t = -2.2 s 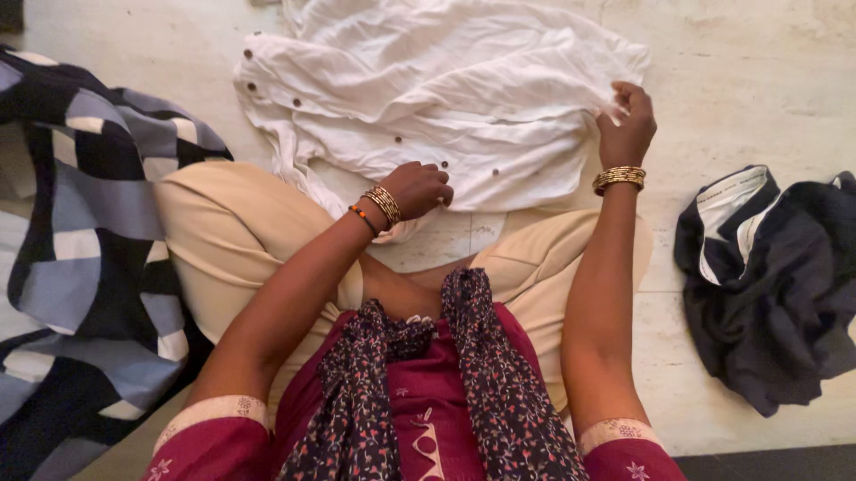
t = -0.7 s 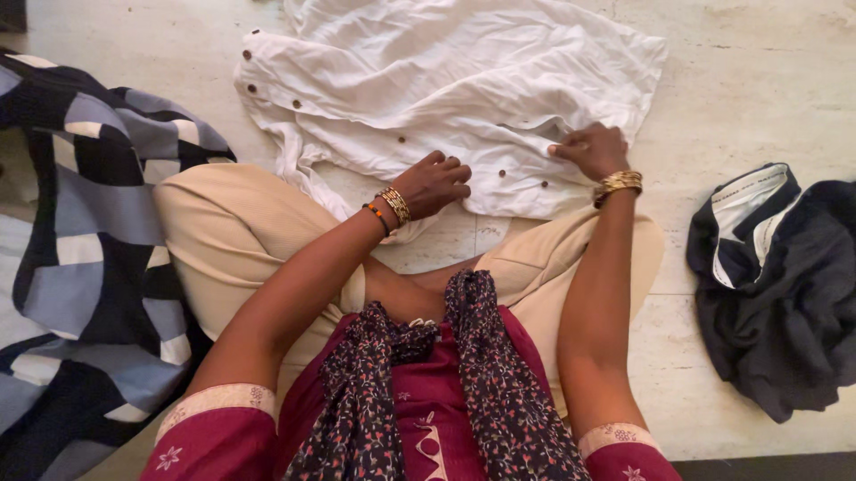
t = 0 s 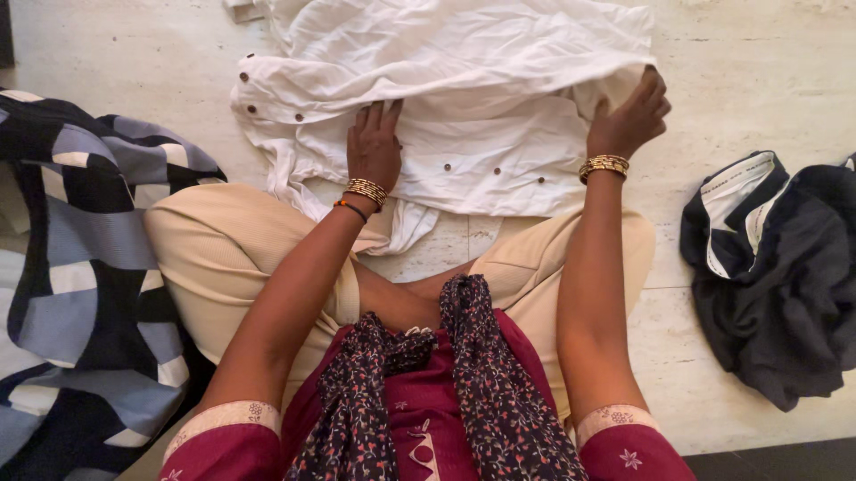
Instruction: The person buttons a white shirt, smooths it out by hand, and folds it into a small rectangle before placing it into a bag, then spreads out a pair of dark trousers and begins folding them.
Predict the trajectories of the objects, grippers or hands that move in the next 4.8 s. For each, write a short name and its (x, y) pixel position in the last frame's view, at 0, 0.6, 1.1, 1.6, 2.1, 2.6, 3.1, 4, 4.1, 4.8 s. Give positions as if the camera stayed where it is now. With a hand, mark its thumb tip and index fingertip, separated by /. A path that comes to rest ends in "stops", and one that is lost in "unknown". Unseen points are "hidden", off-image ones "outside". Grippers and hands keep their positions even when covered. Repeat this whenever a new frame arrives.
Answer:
white button-up shirt: (444, 87) (448, 89) (449, 97) (441, 88) (413, 90) stops
left hand: (393, 140)/(397, 99) (398, 117)/(372, 87) (373, 140)/(353, 112) (429, 178)/(427, 123) (469, 193)/(465, 189) (477, 174)/(472, 168) (480, 169)/(471, 157) stops
right hand: (597, 102)/(644, 75) (658, 137)/(661, 128) (612, 180)/(607, 168) (534, 164)/(538, 161) (492, 160)/(494, 154) (489, 164)/(494, 162) (486, 172)/(487, 165) (530, 154)/(528, 145) (503, 167)/(501, 157) (488, 167)/(494, 165)

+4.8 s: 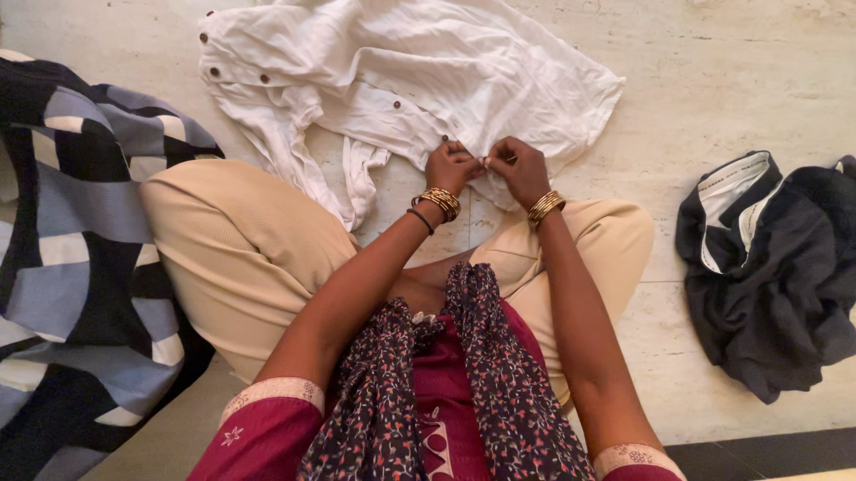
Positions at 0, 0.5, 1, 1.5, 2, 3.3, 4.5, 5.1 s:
left hand: (480, 159)/(467, 149) (481, 160)/(464, 150) (500, 226)/(497, 221) (421, 161)/(426, 141) (451, 194)/(448, 188) (464, 165)/(460, 161) (461, 163)/(452, 157) (401, 180)/(408, 150)
right hand: (489, 159)/(495, 158) (492, 155)/(498, 147) (541, 163)/(524, 146) (492, 161)/(496, 149) (467, 156)/(471, 144) (472, 165)/(473, 158) (473, 158)/(471, 154) (495, 149)/(490, 133)

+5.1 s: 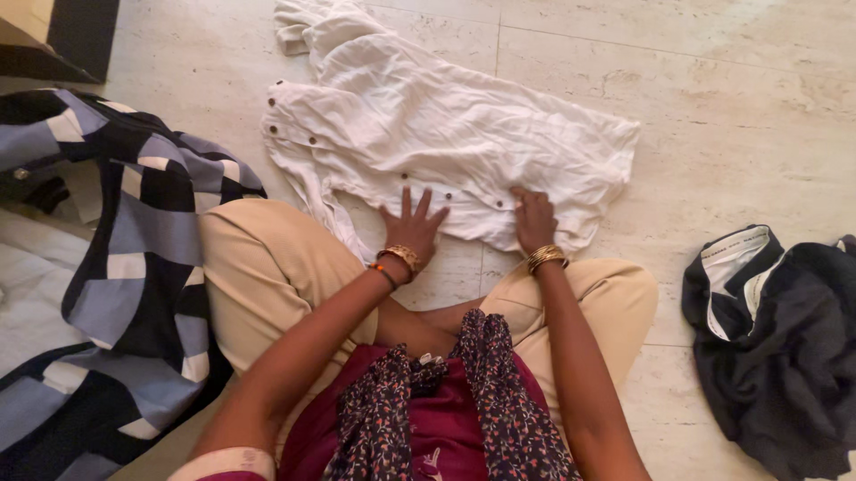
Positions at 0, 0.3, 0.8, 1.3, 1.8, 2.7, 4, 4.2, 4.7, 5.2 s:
left hand: (428, 232)/(436, 206) (437, 232)/(435, 228) (454, 208)/(448, 205) (452, 198)/(451, 200) (455, 199)/(454, 197) (455, 202)/(440, 188) (425, 188)/(421, 186) (427, 187)/(417, 180) (427, 185)/(421, 185) (429, 184)/(425, 181)
right hand: (518, 208)/(513, 193) (512, 193)/(516, 184) (464, 199)/(465, 187) (468, 190)/(473, 186) (461, 197)/(464, 193) (463, 198)/(463, 192) (438, 180)/(442, 177) (431, 187)/(435, 183) (439, 176)/(441, 177) (437, 182)/(440, 178)

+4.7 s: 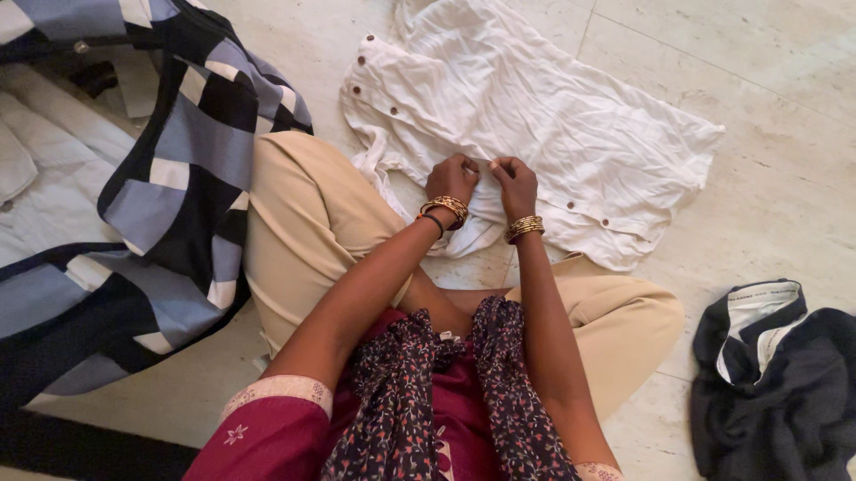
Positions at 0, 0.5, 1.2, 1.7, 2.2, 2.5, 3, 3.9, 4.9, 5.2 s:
white button-up shirt: (522, 130) (522, 129) (525, 130) (525, 129) (525, 129) (530, 130) (524, 129) (547, 134) (585, 149) (588, 149)
left hand: (479, 170)/(473, 168) (481, 169)/(478, 165) (478, 164)/(472, 163) (479, 162)/(471, 165) (481, 162)/(472, 160) (465, 147)/(456, 138) (435, 122)/(431, 128) (475, 190)/(475, 177) (435, 113)/(422, 118) (425, 109)/(413, 104)
right hand: (492, 164)/(493, 165) (489, 169)/(492, 166) (484, 173)/(487, 171) (489, 168)/(493, 167) (493, 166)/(494, 159) (502, 160)/(503, 156) (453, 169)/(474, 140) (482, 184)/(504, 146) (470, 210)/(487, 174) (504, 206)/(532, 172)

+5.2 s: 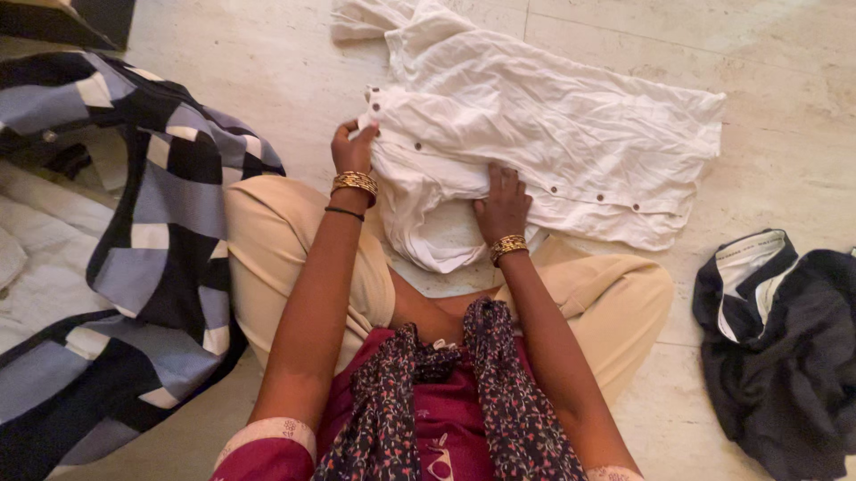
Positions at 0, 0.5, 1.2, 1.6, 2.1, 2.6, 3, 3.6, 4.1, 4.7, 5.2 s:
white button-up shirt: (542, 131) (540, 132) (550, 135) (535, 132) (536, 112) (620, 92) (556, 146) (472, 176) (482, 126) (466, 125) (471, 125)
left hand: (378, 126)/(366, 124) (427, 194)/(416, 194) (389, 132)/(388, 117) (392, 167)/(387, 168) (323, 86)/(335, 67) (364, 52)/outside (282, 11)/outside (346, 105)/(326, 60) unknown
right hand: (473, 202)/(492, 164) (511, 219)/(553, 195) (432, 284)/(426, 275) (571, 239)/(585, 203) (630, 189)/(636, 180) (852, 146)/(855, 138) (855, 151)/outside (734, 119)/(752, 107) (656, 75)/(686, 50) (537, 230)/(575, 182) (608, 234)/(623, 233)

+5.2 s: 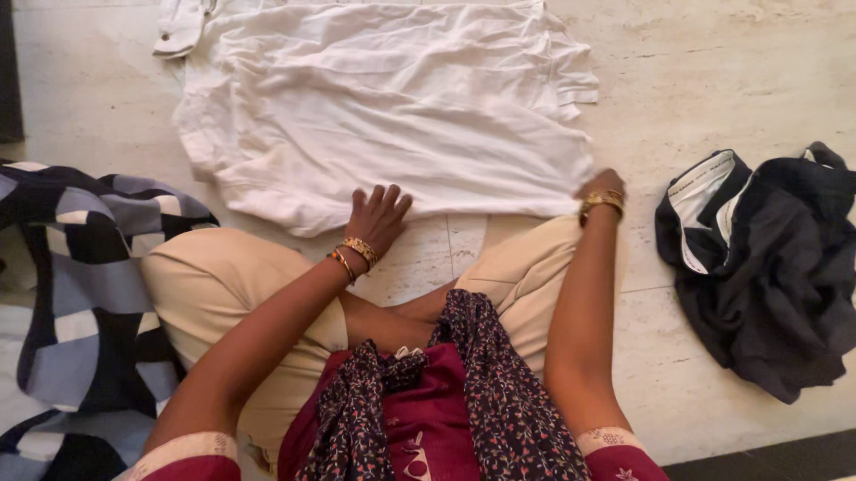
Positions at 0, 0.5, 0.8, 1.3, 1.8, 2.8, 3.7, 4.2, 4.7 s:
white button-up shirt: (395, 114) (406, 117) (402, 114) (403, 95) stops
left hand: (406, 231)/(411, 202) (406, 155)/(403, 130) (392, 157)/(373, 120) (389, 151)/(364, 114) (385, 148)/(361, 108) (386, 145)/(364, 101) (317, 154)/(294, 107) (356, 127)/(323, 87) (254, 97)/(221, 102)
right hand: (571, 187)/(586, 182) (450, 140)/(455, 108) (419, 150)/(431, 115) (477, 129)/(499, 98) (420, 121)/(424, 84) (471, 47)/(477, 18) (434, 110)/(443, 74) (434, 109)/(444, 73) (439, 110)/(450, 74)

